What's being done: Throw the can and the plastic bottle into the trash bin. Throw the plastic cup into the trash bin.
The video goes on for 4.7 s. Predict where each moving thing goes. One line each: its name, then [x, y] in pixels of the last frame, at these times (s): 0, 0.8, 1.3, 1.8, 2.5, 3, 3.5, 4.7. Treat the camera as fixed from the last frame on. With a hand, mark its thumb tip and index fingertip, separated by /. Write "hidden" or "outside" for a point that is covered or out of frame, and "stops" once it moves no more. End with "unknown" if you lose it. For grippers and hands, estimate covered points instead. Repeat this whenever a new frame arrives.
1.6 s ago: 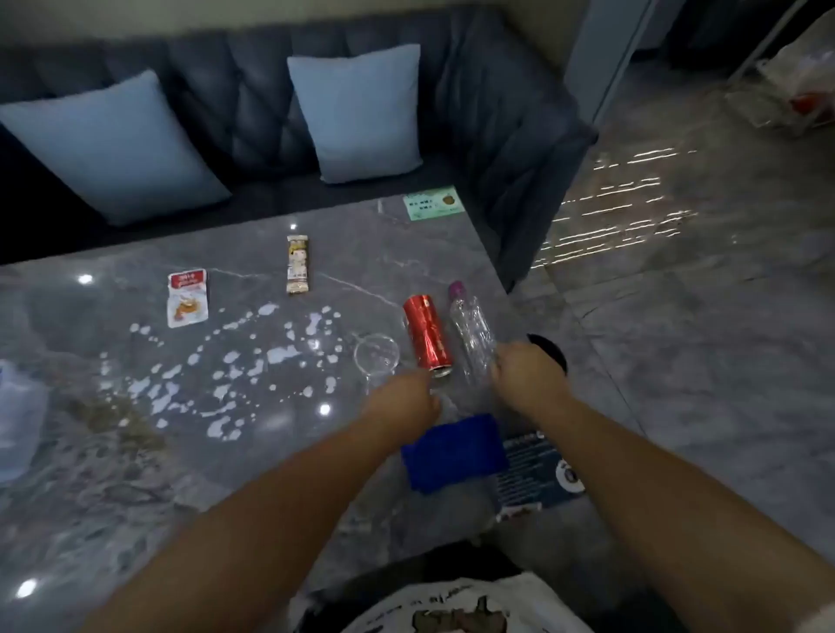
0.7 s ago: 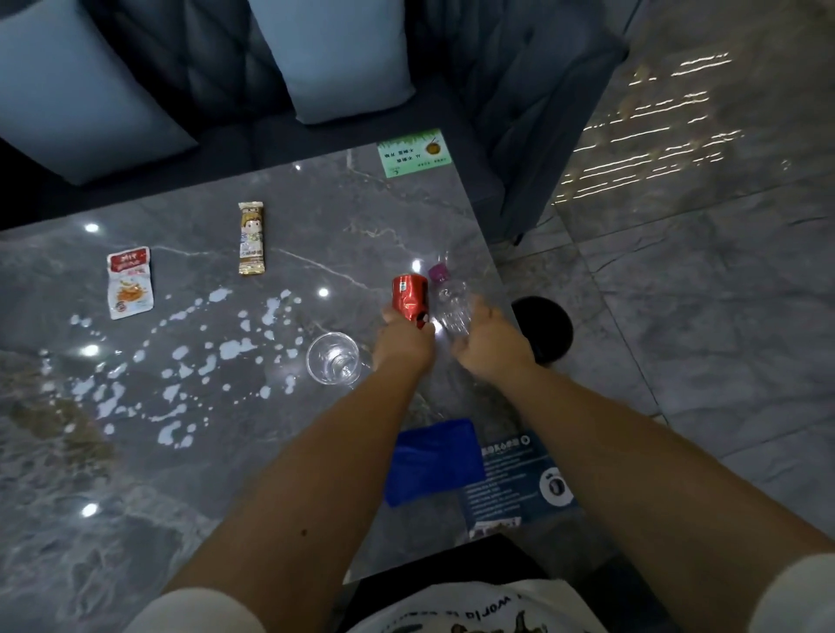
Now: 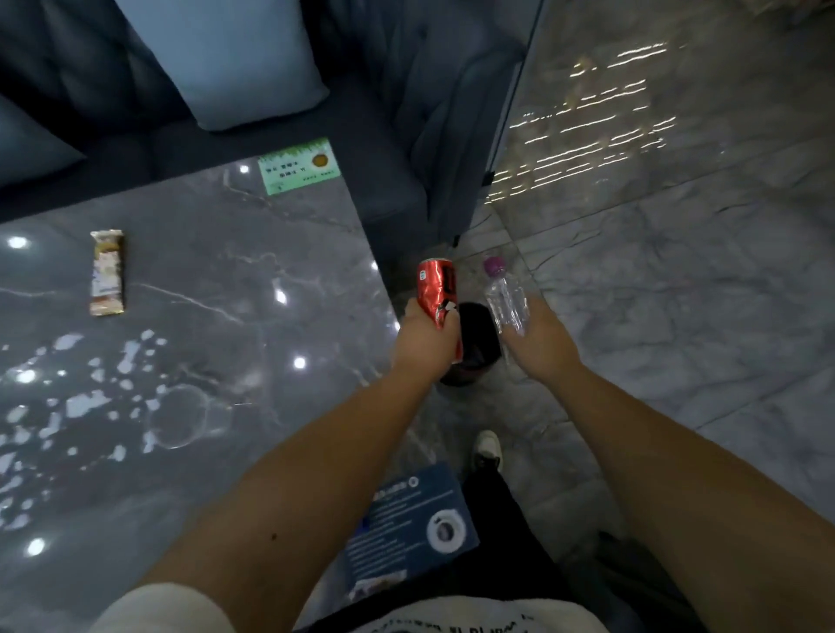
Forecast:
red drink can: [440, 305] [440, 368] [440, 377] [454, 330] [451, 339] stops
clear plastic bottle with purple cap: [506, 301] [485, 338] [471, 348] [471, 348] [471, 348] hidden hidden hidden
clear plastic cup: [188, 416] [188, 416] [188, 416] [188, 416] [188, 416] [188, 416] [181, 419] [493, 295]
left hand: [452, 306]/[429, 306] [458, 342]/[443, 356] [460, 347]/[444, 359] [478, 312]/[451, 319] [428, 378]/[424, 376] [343, 484]/[311, 456] [345, 485]/[314, 458] [341, 488]/[308, 465]
right hand: [502, 324]/[515, 299] [493, 325]/[506, 315] [527, 351]/[524, 344] [543, 354]/[544, 350] [519, 337]/[525, 341] [379, 320]/[380, 322] [198, 455]/[174, 377] [484, 312]/[503, 275]

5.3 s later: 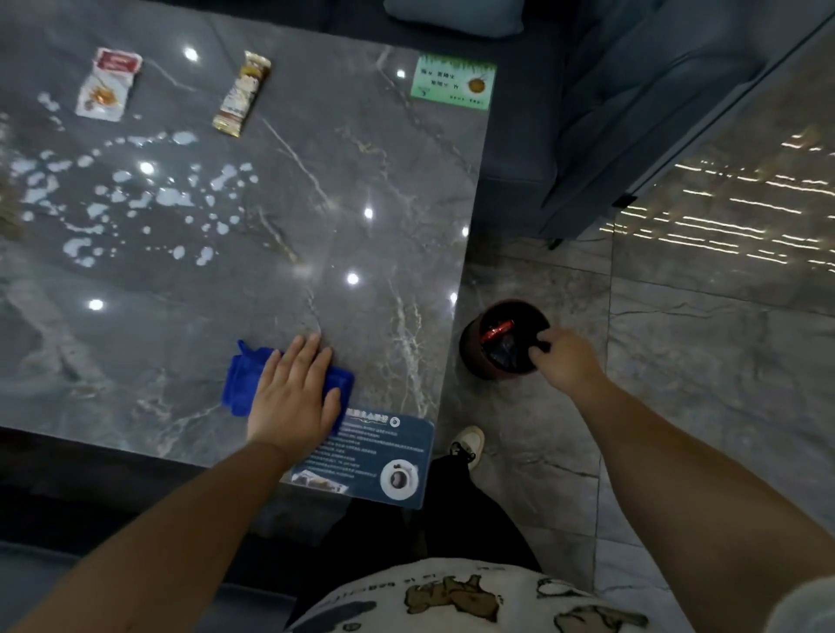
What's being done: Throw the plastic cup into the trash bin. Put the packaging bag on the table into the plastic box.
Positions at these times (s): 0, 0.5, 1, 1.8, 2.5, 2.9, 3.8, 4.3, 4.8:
left hand: [335, 386]/[319, 353] [299, 394]/[295, 354] [172, 476]/[158, 442] outside outside outside outside outside outside
right hand: [532, 348]/[539, 337] [401, 360]/[405, 370] [272, 388]/[276, 379] [36, 445]/[53, 429] outside outside outside outside outside

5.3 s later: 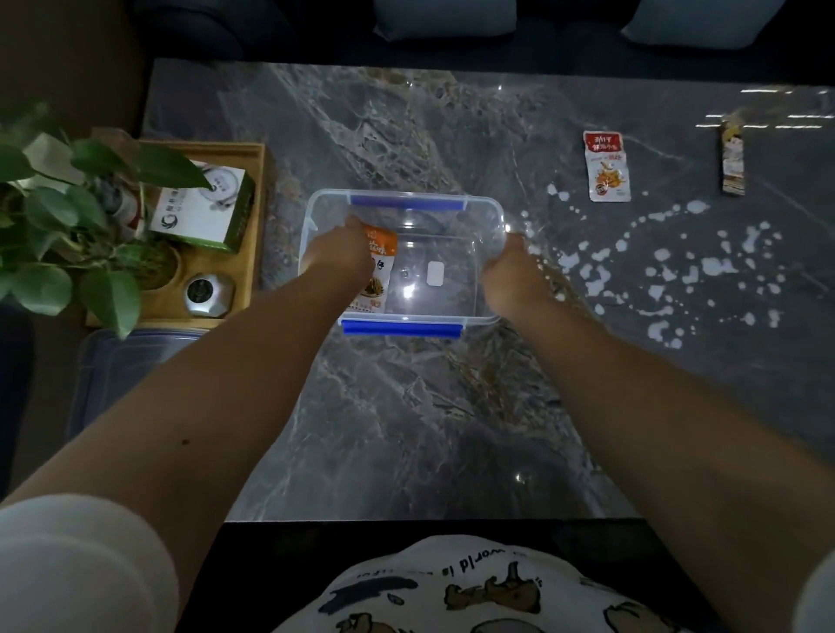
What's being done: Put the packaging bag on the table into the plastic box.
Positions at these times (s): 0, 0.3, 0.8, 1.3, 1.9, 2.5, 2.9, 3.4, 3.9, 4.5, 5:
orange and white snack packet: [372, 270] [369, 273] [353, 272] stops
red and white snack packet: [607, 166] [607, 166] [607, 166] [607, 166] [607, 166] [607, 166] [607, 166] [609, 167] [609, 156] [614, 162] [420, 257]
gold snack bar with cartoon face: [732, 158] [732, 158] [732, 158] [732, 158] [732, 158] [732, 158] [732, 158] [734, 154] [730, 161] [743, 143] [568, 236]
left hand: [364, 256]/[348, 223] [356, 271]/[355, 238] [365, 286]/[362, 270] [374, 276]/[369, 260] [461, 274]/[444, 243] [601, 271]/[584, 250] [633, 212]/[610, 195] [620, 169]/[587, 150] [612, 155]/[589, 148] [594, 145]/[602, 151] [402, 245]/[413, 249]
right hand: [496, 254]/[506, 239] [497, 254]/[510, 236] [496, 256]/[508, 240] [490, 254]/[501, 240] [556, 284]/[575, 260] [690, 293]/[704, 270] [752, 220]/[756, 206] [740, 149]/[748, 154] [726, 161]/[725, 159] [762, 118]/[730, 145] [574, 219]/[561, 244]

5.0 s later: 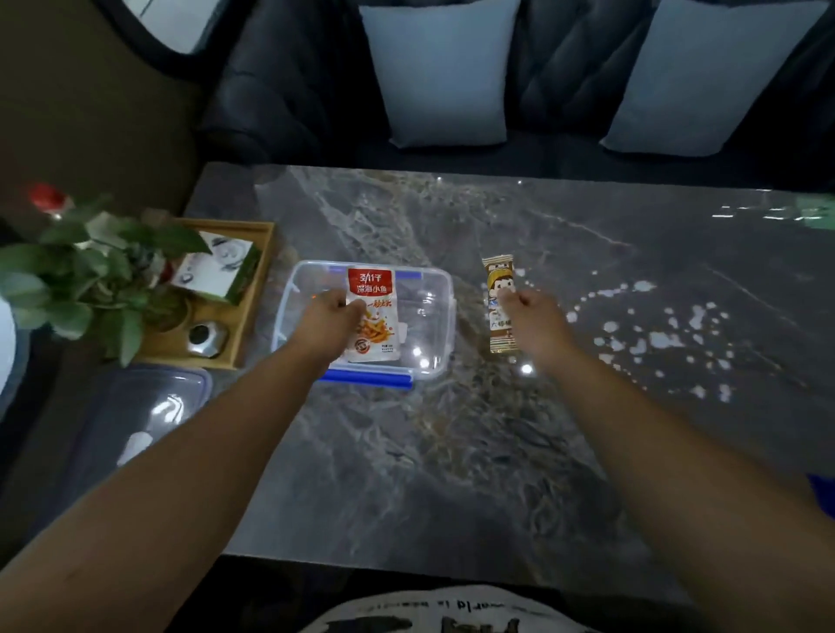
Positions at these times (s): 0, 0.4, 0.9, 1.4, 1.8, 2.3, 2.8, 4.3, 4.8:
red and white snack packet: [372, 313] [356, 320] [382, 329] stops
gold snack bar with cartoon face: [501, 303] [461, 316] [457, 316] [422, 315] [411, 330] [413, 328] [416, 332] stops
left hand: [359, 303]/[369, 307] [353, 305]/[354, 314] [378, 314]/[363, 325] [348, 301]/[342, 315] [291, 307]/[276, 288] [288, 309]/[287, 302] [287, 311]/[287, 302] [414, 373]/[407, 324] [522, 395]/[513, 352]
right hand: [503, 289]/[495, 309] [460, 303]/[454, 326] [457, 301]/[444, 312] [418, 298]/[428, 280] [411, 316]/[419, 303] [404, 335]/[410, 334] [416, 347]/[415, 333] [455, 370]/[469, 326] [570, 407]/[587, 367]

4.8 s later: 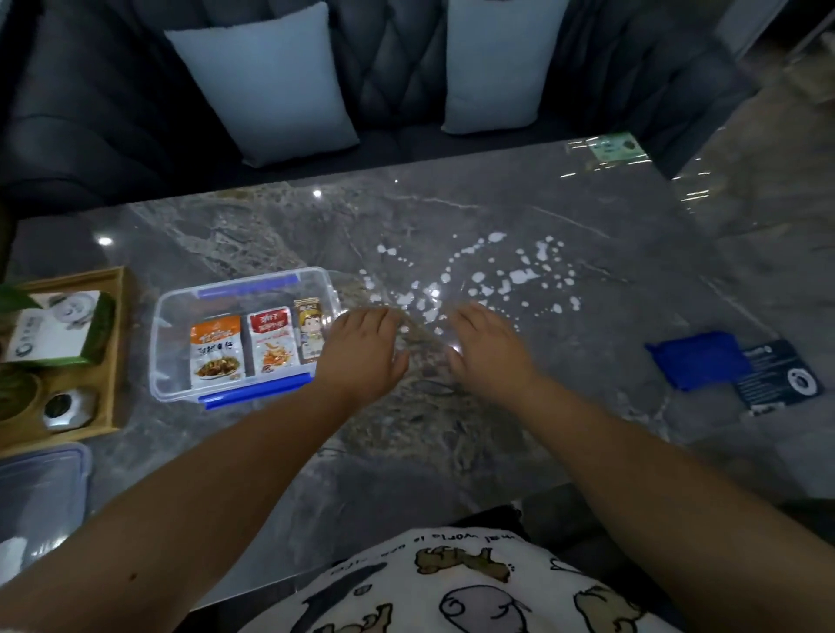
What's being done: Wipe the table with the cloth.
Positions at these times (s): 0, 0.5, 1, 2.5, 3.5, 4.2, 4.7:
blue cloth: [701, 360] [701, 360] [671, 368] [550, 354] [362, 229] [439, 408] [449, 444]
left hand: [405, 351]/[391, 318] [540, 351]/[524, 319] [603, 384]/[583, 356] [441, 412]/[419, 396] [356, 411]/[316, 402] [355, 412]/[318, 400] [366, 409]/[329, 394]
right hand: [450, 349]/[455, 311] [596, 331]/[595, 297] [687, 379]/[673, 340] [563, 315]/[554, 332] [345, 244]/[340, 223] [428, 428]/[411, 404] [449, 452]/[438, 443]

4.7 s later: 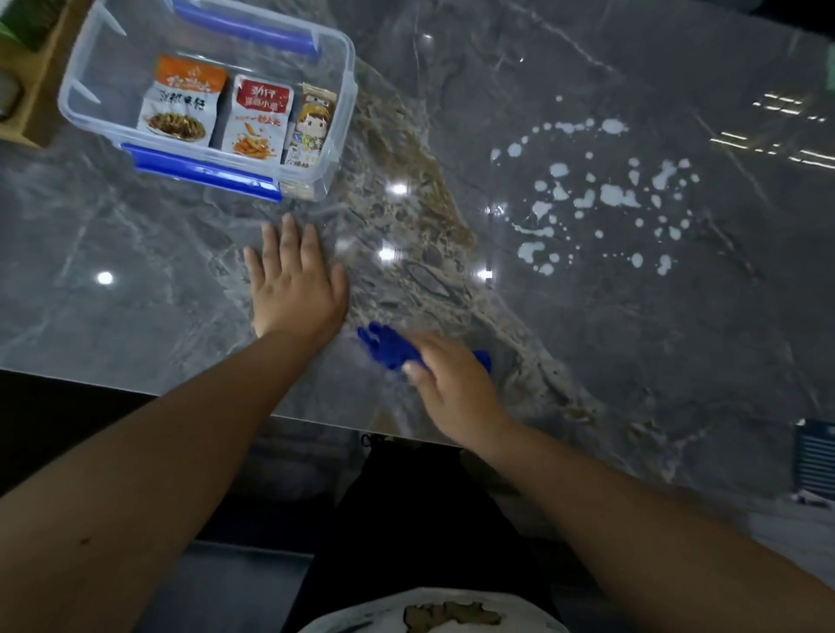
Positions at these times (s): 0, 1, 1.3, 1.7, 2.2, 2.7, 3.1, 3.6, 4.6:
blue cloth: [420, 352] [536, 61] [527, 116] [514, 279] [499, 361] [629, 229] [648, 52] [596, 171] [559, 362]
left hand: [335, 264]/[301, 226] [374, 256]/[348, 221] [375, 257]/[348, 219] [376, 257]/[351, 217] [378, 254]/[352, 215] [442, 252]/[419, 215] [440, 256]/[414, 221] [441, 257]/[415, 220] [497, 248]/[481, 209]
right hand: [405, 360]/[398, 343] [510, 59]/[515, 38] [495, 128]/[497, 97] [483, 302]/[478, 267] [470, 374]/[464, 341] [642, 201]/[626, 194] [653, 51]/[645, 62] [567, 191]/[563, 161] [570, 370]/[554, 354]

